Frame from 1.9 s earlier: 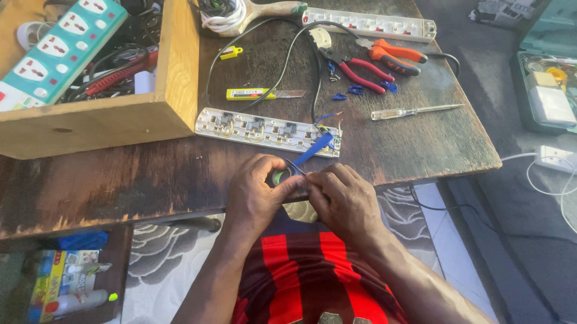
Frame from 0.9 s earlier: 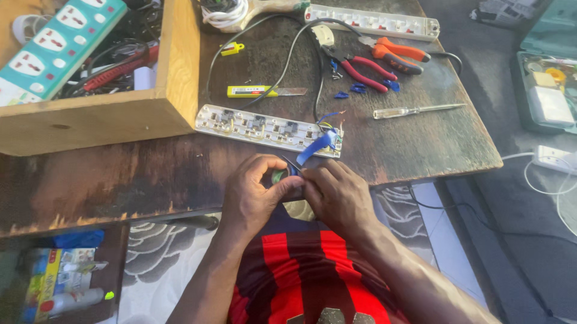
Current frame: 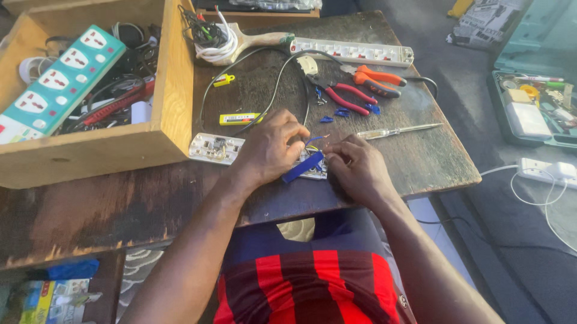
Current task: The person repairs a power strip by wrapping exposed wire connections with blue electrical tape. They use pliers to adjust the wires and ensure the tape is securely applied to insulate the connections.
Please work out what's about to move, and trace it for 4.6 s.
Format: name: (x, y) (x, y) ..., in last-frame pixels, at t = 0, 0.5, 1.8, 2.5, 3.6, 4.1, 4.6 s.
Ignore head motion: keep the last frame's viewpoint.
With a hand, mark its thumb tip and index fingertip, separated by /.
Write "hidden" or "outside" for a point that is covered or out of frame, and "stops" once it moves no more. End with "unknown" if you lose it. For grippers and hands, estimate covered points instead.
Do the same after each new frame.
strip of blue electrical tape: (303, 167) (303, 167) (303, 167) (303, 167) (303, 167) (303, 167) (315, 157)
left hand: (300, 144)/(303, 136) (313, 144)/(313, 135) (326, 143)/(322, 137) (326, 138)/(322, 134) (326, 144)/(320, 136) (326, 136)/(320, 136) (328, 141)/(324, 138)
right hand: (330, 157)/(328, 150) (329, 160)/(327, 151) (337, 152)/(328, 146) (330, 144)/(329, 149) (332, 153)/(332, 146) (339, 155)/(342, 151) (331, 158)/(328, 167)

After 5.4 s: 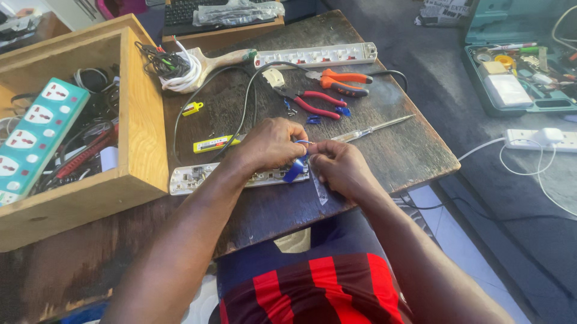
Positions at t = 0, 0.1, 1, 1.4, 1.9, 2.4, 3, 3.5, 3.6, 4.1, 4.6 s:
strip of blue electrical tape: (294, 169) (294, 170) (297, 167) (297, 162) (304, 171) (304, 164) (309, 167) (310, 167) (311, 168) (298, 159) (306, 162)
left hand: (302, 150)/(303, 145) (301, 151)/(302, 146) (271, 134)/(267, 138) (295, 153)/(298, 155) (293, 160)/(292, 172) (294, 164)/(298, 159) (300, 161)/(302, 149) (301, 163)/(308, 150) (302, 162)/(307, 151) (286, 156)/(292, 149) (289, 162)/(301, 155)

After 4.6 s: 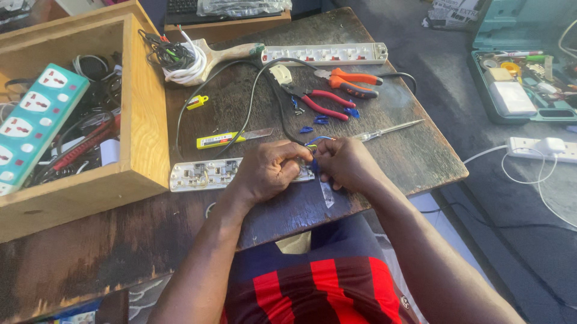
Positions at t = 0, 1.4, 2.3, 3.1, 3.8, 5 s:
strip of blue electrical tape: (315, 166) (307, 162) (309, 154) (305, 155) (316, 148) (307, 158)
left hand: (295, 165)/(308, 158) (303, 153)/(302, 131) (306, 153)/(303, 146) (301, 160)/(300, 156) (304, 166)/(304, 159) (302, 155)/(298, 151)
right hand: (315, 160)/(315, 164) (310, 162)/(314, 164) (310, 160)/(312, 157) (310, 147)/(321, 164) (313, 159)/(314, 161) (311, 173)/(308, 163)

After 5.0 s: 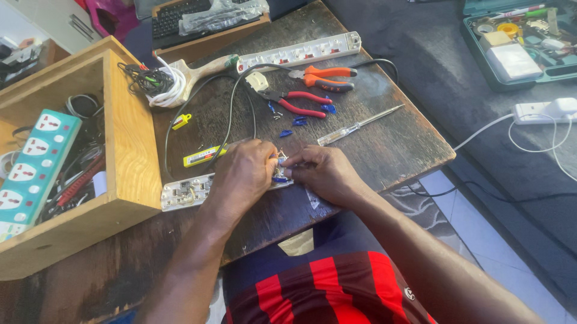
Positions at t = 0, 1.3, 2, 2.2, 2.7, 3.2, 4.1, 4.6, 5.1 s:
strip of blue electrical tape: (282, 162) (278, 154) (279, 158) (279, 160) (270, 158) (269, 150) (274, 151) (276, 153) (273, 139)
left hand: (276, 160)/(272, 157) (276, 157)/(271, 156) (272, 143)/(276, 141) (252, 151)/(258, 128) (272, 162)/(274, 165) (271, 153)/(263, 141) (269, 137)/(261, 152) (278, 145)/(260, 158) (275, 149)/(269, 150)
right hand: (288, 175)/(285, 166) (283, 166)/(286, 160) (280, 158)/(283, 149) (279, 153)/(284, 147) (275, 152)/(285, 145) (275, 154)/(284, 149) (273, 162)/(286, 154) (282, 163)/(288, 157) (282, 163)/(289, 156)

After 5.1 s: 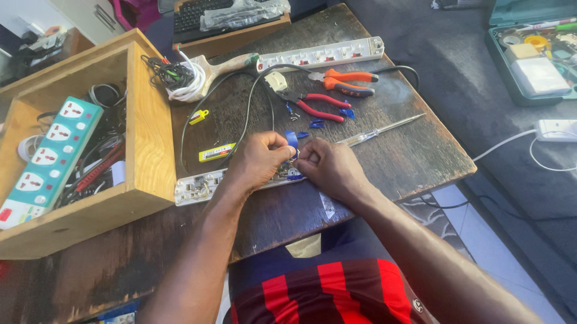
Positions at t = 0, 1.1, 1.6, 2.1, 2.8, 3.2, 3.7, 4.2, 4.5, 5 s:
strip of blue electrical tape: (291, 140) (291, 142) (290, 146) (292, 139) (294, 144) (290, 156) (292, 159) (288, 161) (292, 161) (294, 153)
left hand: (293, 151)/(286, 151) (291, 154)/(286, 154) (289, 148)/(284, 160) (290, 145)/(284, 146) (283, 154)/(285, 149) (275, 151)/(281, 153) (292, 164)/(284, 160) (289, 150)/(284, 162) (288, 159)/(283, 157) (291, 157)/(282, 152)

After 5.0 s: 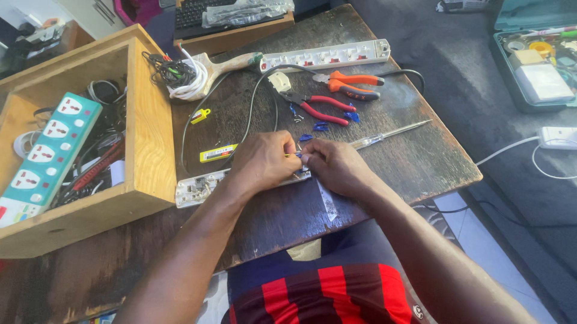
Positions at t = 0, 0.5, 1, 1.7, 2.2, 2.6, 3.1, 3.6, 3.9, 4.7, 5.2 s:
left hand: (297, 159)/(288, 154) (286, 157)/(291, 151) (287, 145)/(286, 148) (287, 146)/(292, 146) (278, 157)/(274, 150) (296, 160)/(289, 163) (272, 132)/(278, 126) (290, 144)/(290, 142) (289, 149)/(294, 145) (292, 140)/(292, 135) (297, 148)/(286, 150)
right hand: (306, 160)/(305, 157) (299, 162)/(301, 153) (298, 158)/(304, 151) (300, 157)/(308, 148) (301, 149)/(309, 145) (301, 150)/(310, 145) (299, 153)/(308, 148) (299, 153)/(308, 147) (301, 152)/(310, 147) (299, 157)/(309, 152) (299, 158)/(308, 151)

